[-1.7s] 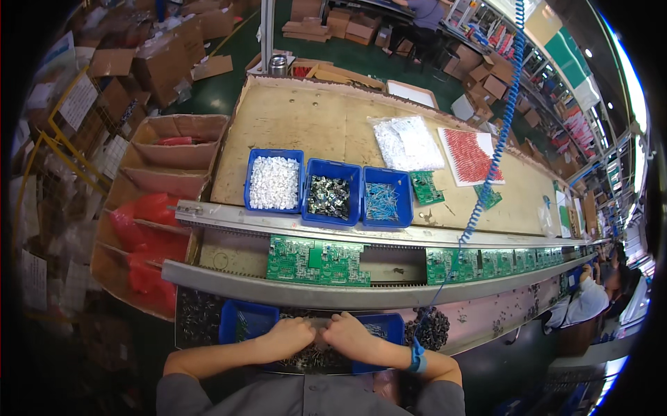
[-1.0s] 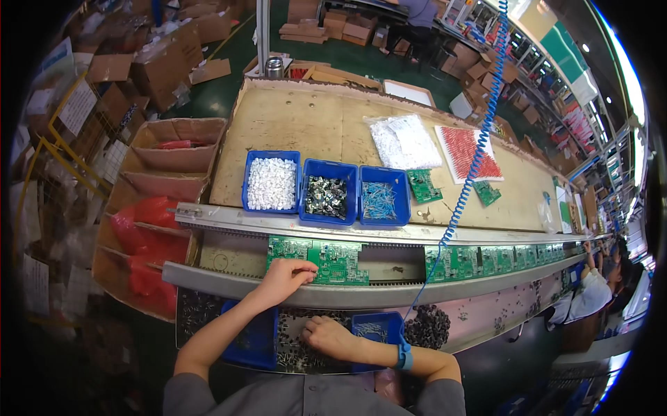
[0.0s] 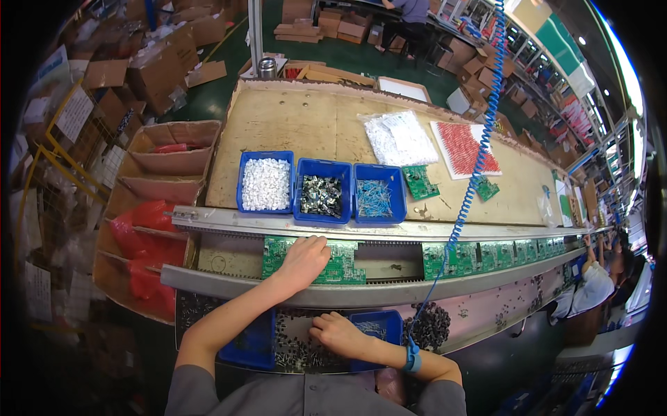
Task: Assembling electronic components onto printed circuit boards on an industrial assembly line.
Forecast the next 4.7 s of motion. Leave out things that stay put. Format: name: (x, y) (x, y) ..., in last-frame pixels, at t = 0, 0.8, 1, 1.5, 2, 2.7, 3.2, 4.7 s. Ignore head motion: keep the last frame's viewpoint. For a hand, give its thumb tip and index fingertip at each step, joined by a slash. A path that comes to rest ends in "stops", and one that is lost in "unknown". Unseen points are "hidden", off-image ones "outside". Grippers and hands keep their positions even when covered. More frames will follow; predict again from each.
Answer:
small black capacitor: hidden (322, 310) (342, 272) (335, 255) (333, 257) hidden hidden hidden
small black capacitor: hidden hidden hidden hidden hidden hidden (311, 321) (273, 250)
left hand: (319, 259)/(323, 255) (324, 258)/(327, 256) (326, 259)/(327, 256) (327, 279)/(331, 270) (312, 348)/(318, 344) (307, 344)/(312, 341) (303, 324)/(305, 322) (269, 257)/(272, 251)
right hand: (319, 338)/(318, 334) (329, 315)/(326, 309) (345, 277)/(343, 272) (339, 256)/(337, 252) (338, 257)/(335, 253) (325, 310)/(326, 306) (320, 337)/(317, 332) (314, 337)/(313, 331)

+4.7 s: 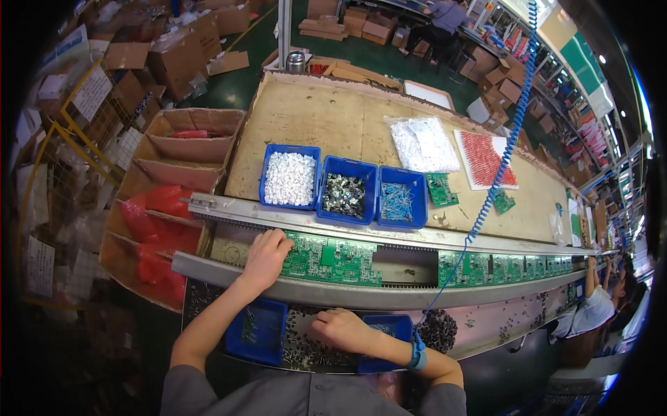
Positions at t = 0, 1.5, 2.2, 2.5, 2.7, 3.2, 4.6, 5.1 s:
small green leaded component: hidden hidden hidden hidden hidden (290, 313) (347, 275) hidden
thin wire-leaded diode: hidden hidden hidden hidden hidden hidden (382, 328) (368, 280)
left hand: (286, 252)/(290, 246) (290, 252)/(291, 246) (260, 331)/(264, 326) (262, 326)/(266, 323) (262, 331)/(265, 328) (288, 317)/(285, 312) (346, 273)/(345, 272) (343, 274)/(346, 261)
right hand: (323, 335)/(322, 329) (309, 254)/(305, 250) (305, 251)/(301, 248) (303, 258)/(298, 247) (323, 290)/(322, 276) (376, 344)/(375, 342) (386, 332)/(383, 329) (375, 284)/(372, 275)

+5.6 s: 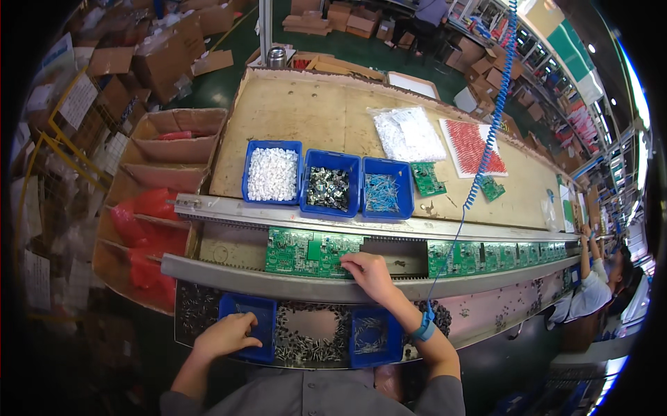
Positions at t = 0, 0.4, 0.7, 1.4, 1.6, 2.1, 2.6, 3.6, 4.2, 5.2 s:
small green leaded component: hidden hidden hidden hidden (259, 318) (259, 328) (273, 263) (281, 262) (286, 266) hidden
thin wire-leaded diode: hidden hidden hidden hidden hidden hidden hidden (365, 328) (348, 301) (289, 258)
left hand: (261, 344)/(253, 325) (267, 331)/(258, 323) (264, 324)/(256, 318) (260, 330)/(256, 329) (257, 327)/(257, 324) (258, 327)/(258, 325) (271, 264)/(271, 258) (280, 261)/(278, 259) (284, 266)/(283, 263) (216, 322)/(213, 309)
right hand: (345, 264)/(343, 259) (346, 263)/(344, 257) (346, 265)/(343, 260) (345, 268)/(343, 266) (345, 269)/(342, 266) (351, 287)/(352, 283) (368, 343)/(370, 345) (375, 336)/(369, 331) (352, 301)/(349, 295) (292, 259)/(289, 254)

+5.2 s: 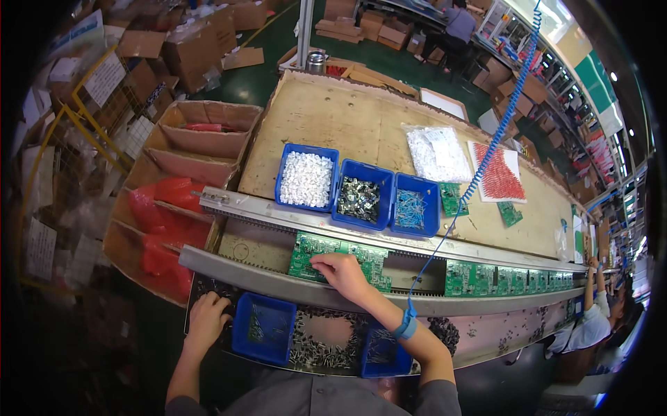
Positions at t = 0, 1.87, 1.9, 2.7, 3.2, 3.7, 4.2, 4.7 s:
small black cylindrical component: hidden (292, 279) (294, 280) (326, 270) (325, 271) (326, 272) (328, 276) hidden
small dark round component: hidden hidden hidden hidden hidden (434, 334) (440, 307) (381, 282)
left hand: (228, 318)/(227, 305) (287, 282)/(289, 277) (290, 281)/(291, 275) (322, 271)/(323, 268) (322, 272)/(322, 270) (321, 273)/(323, 271) (323, 276)/(325, 274) (318, 284)/(324, 274)
right hand: (315, 265)/(312, 259) (312, 271)/(310, 267) (313, 272)/(310, 267) (427, 344)/(431, 332) (432, 340)/(431, 335) (435, 338)/(436, 334) (439, 314)/(442, 306) (385, 283)/(383, 279)

